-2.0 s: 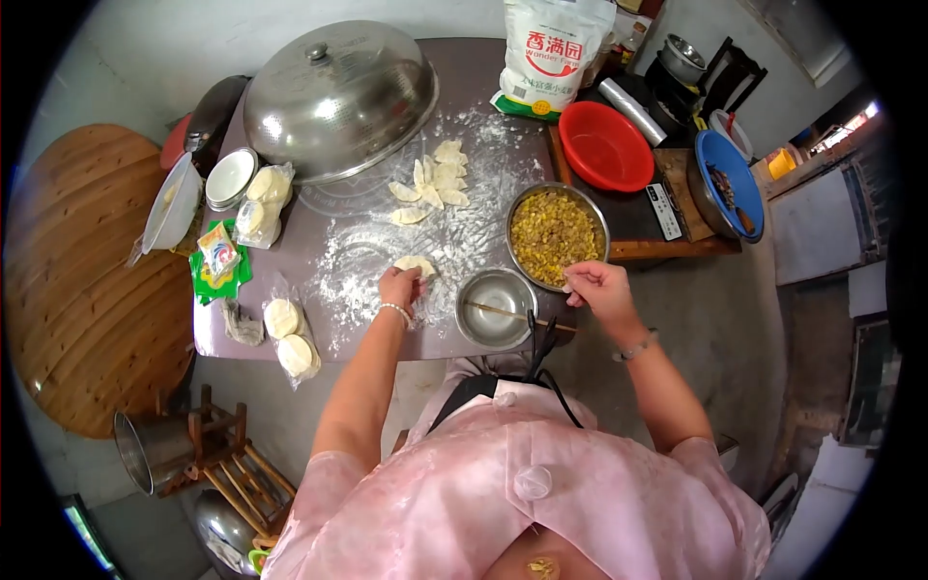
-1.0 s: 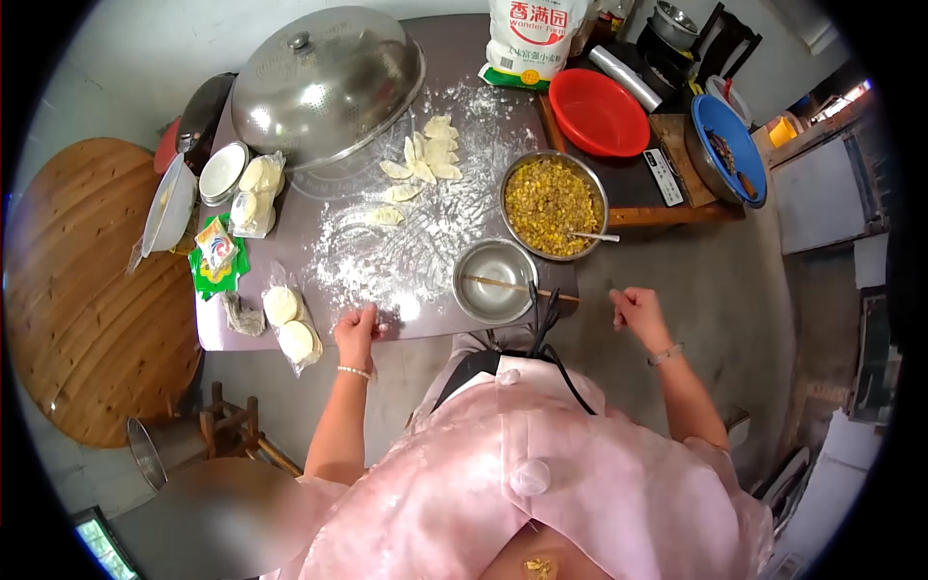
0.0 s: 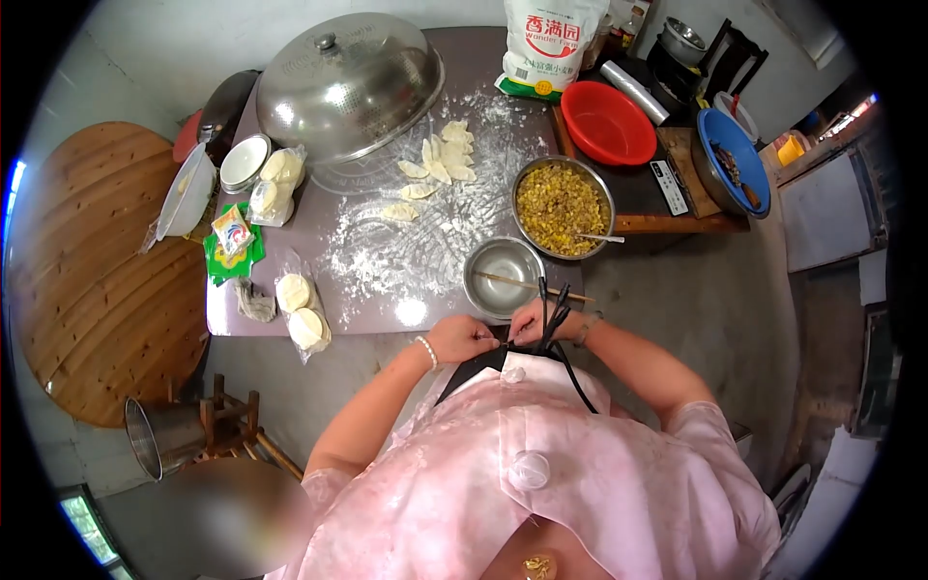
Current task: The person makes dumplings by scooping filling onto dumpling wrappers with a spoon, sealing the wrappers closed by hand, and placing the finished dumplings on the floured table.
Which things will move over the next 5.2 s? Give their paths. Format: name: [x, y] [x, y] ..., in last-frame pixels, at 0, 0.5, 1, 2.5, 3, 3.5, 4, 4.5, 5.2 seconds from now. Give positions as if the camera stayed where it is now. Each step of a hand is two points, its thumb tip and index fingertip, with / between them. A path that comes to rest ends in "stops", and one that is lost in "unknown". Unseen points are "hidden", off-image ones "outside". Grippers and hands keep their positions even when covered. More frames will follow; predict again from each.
round dumpling wrapper: hidden hidden hidden [293, 288] [294, 288] [319, 298] [480, 286] [453, 285] [461, 280]
left hand: [493, 343]/[485, 344] [486, 342]/[487, 346] [487, 344]/[484, 340] [298, 302]/[297, 301] [295, 305]/[293, 302] [306, 296]/[309, 292] [455, 266]/[463, 263] [425, 262]/[459, 253] [436, 260]/[467, 253]
right hand: [521, 344]/[508, 338] [516, 340]/[510, 338] [534, 349]/[528, 348] [604, 302]/[597, 299] [603, 298]/[595, 296] [585, 265]/[576, 259] [484, 282]/[482, 271] [543, 207]/[537, 200] [620, 223]/[626, 207]

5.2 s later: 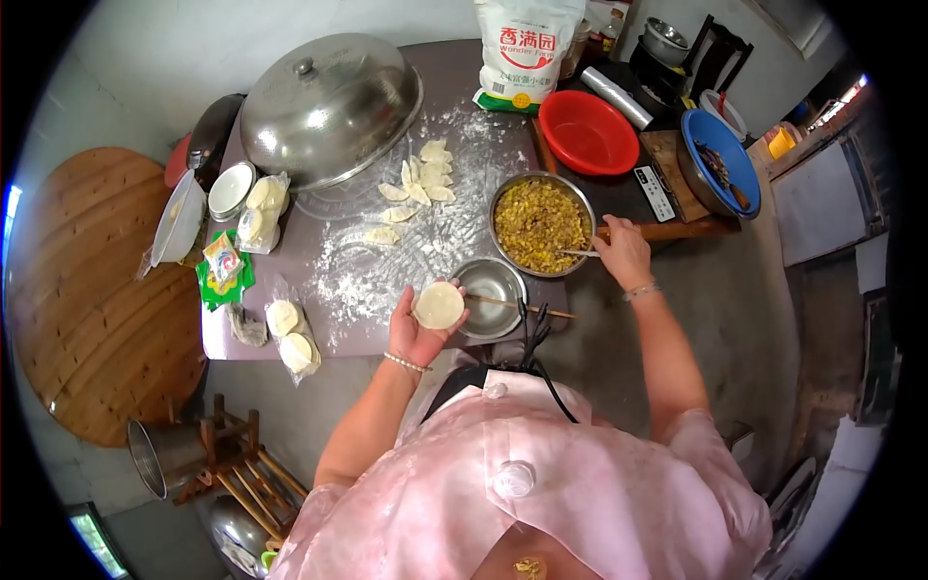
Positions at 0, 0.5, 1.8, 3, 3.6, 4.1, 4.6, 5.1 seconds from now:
metal spoon: [579, 252] [581, 245] [577, 246] [565, 231] [583, 222] [575, 231] [572, 242] [575, 247]
round dumpling wrapper: [438, 304] hidden [494, 256] [522, 232] [523, 230] [517, 232] [472, 238] [446, 272]
right hand: [598, 238]/[604, 222] [598, 248]/[597, 252] [595, 251]/[591, 254] [590, 245]/[583, 245] [607, 234]/[599, 238] [593, 242]/[588, 244] [578, 267]/[576, 262] [532, 320]/[537, 315]

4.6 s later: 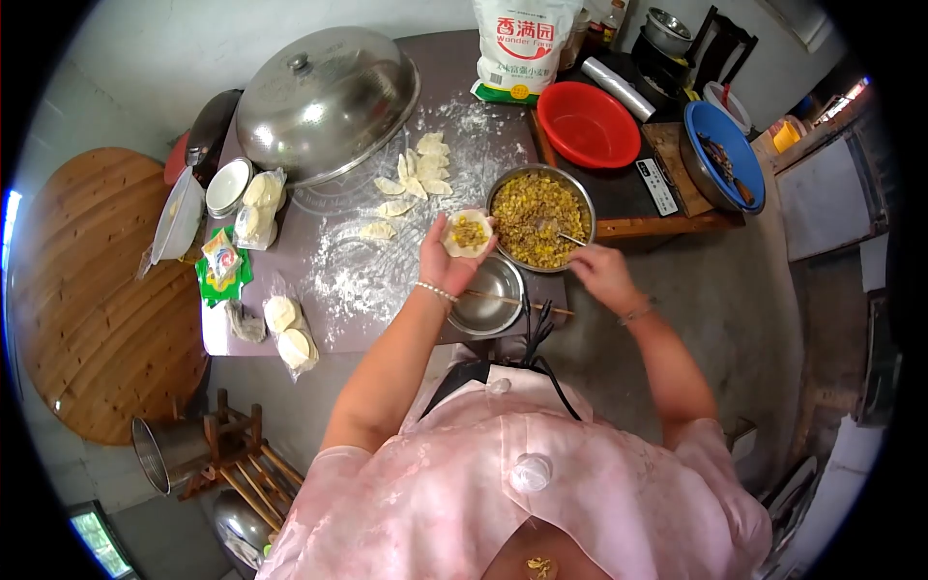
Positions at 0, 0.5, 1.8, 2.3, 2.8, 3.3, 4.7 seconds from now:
metal spoon: [568, 238] [552, 271] stops
wooden chopstick: [518, 302] [503, 307] [537, 271] [522, 267] [512, 276] [520, 274] [546, 293]
round dumpling wrapper: [467, 233] [440, 268] [475, 258] [476, 255] [460, 238] [456, 240] [438, 252]
left hand: [440, 213]/[471, 206] [407, 249]/[443, 241] [442, 238]/[482, 230] [428, 238]/[483, 228] [404, 230]/[466, 211] [399, 232]/[460, 212] [392, 241]/[439, 224]
right hand: [575, 263]/[573, 258] [529, 316]/[534, 312] [573, 291]/[561, 281] [560, 284]/[550, 274] [556, 289]/[545, 277] [566, 289]/[556, 275] [564, 296]/[559, 293]

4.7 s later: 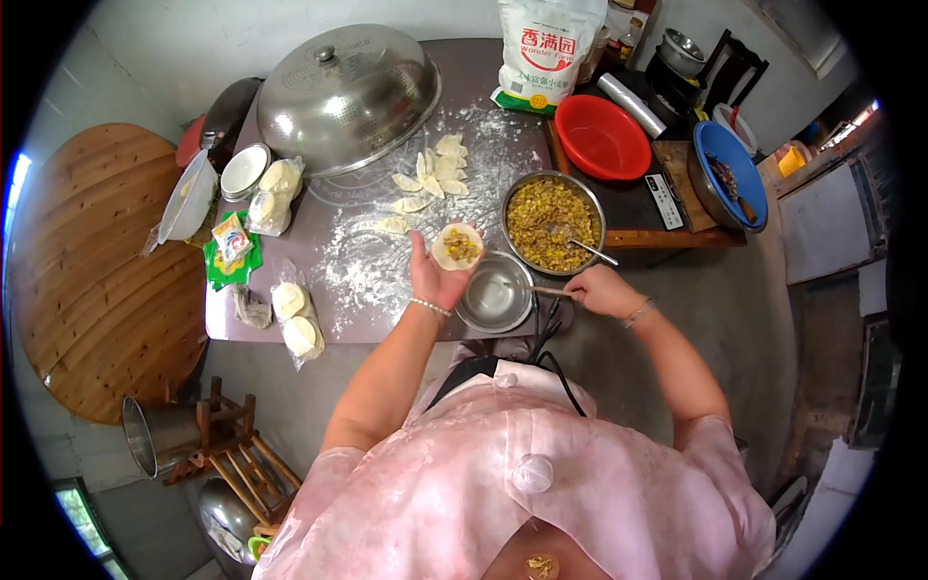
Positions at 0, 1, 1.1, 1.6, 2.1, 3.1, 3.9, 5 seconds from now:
wooden chopstick: [558, 293] [539, 282] [542, 279] [560, 309] [510, 278] [483, 250] stops
round dumpling wrapper: [457, 246] [469, 247] [465, 249] [454, 249] [442, 248] [495, 271] [510, 285] [525, 284]
left hand: [412, 233]/[459, 220] [424, 231]/[473, 219] [420, 232]/[468, 221] [411, 233]/[457, 222] [398, 233]/[446, 221] [460, 234]/[510, 242] [508, 268]/[532, 263] [523, 295]/[544, 271]
right hand: [574, 296]/[569, 294] [577, 294]/[567, 285] [580, 294]/[571, 286] [584, 313]/[582, 311] [537, 305]/[539, 302] [546, 266]/[540, 254] [536, 283]/[538, 282] [542, 294]/[543, 270]

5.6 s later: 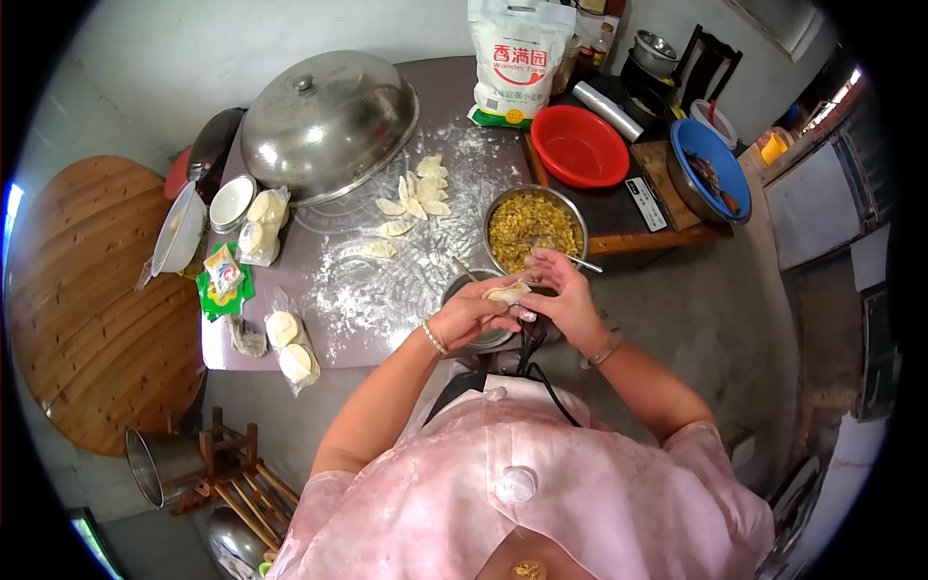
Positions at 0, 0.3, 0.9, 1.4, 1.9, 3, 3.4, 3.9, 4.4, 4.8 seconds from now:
left hand: [507, 304]/[526, 280] [507, 304]/[526, 280] [510, 304]/[528, 282] [511, 304]/[529, 279] [513, 301]/[527, 267] [523, 291]/[526, 279] [514, 283]/[518, 279] [516, 287]/[517, 282] [524, 293]/[522, 277] [520, 296]/[517, 266]
right hand: [525, 291]/[529, 264] [522, 308]/[521, 284] [531, 289]/[528, 283] [538, 288]/[536, 274] [528, 295]/[520, 285] [531, 290]/[534, 282] [535, 291]/[536, 281] [530, 294]/[531, 286] [534, 286]/[535, 283] [535, 288]/[536, 277]

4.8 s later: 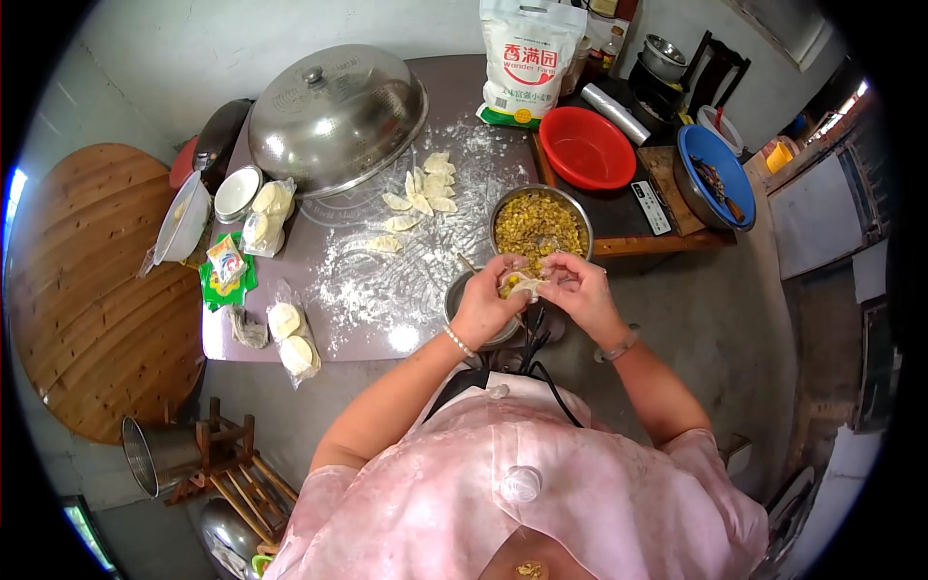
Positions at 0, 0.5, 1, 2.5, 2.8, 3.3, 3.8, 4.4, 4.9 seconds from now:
left hand: [526, 294]/[524, 264] [517, 283]/[523, 275] [526, 296]/[522, 275] [529, 298]/[523, 263] [516, 287]/[520, 267] [517, 289]/[519, 287] [516, 296]/[513, 286] stops
right hand: [541, 286]/[542, 276] [538, 289]/[538, 283] [544, 283]/[543, 281] [534, 290]/[536, 276] [542, 284]/[539, 278] [535, 289]/[530, 278] [533, 288]/[531, 279] [523, 291]/[521, 284] [522, 290]/[521, 282]

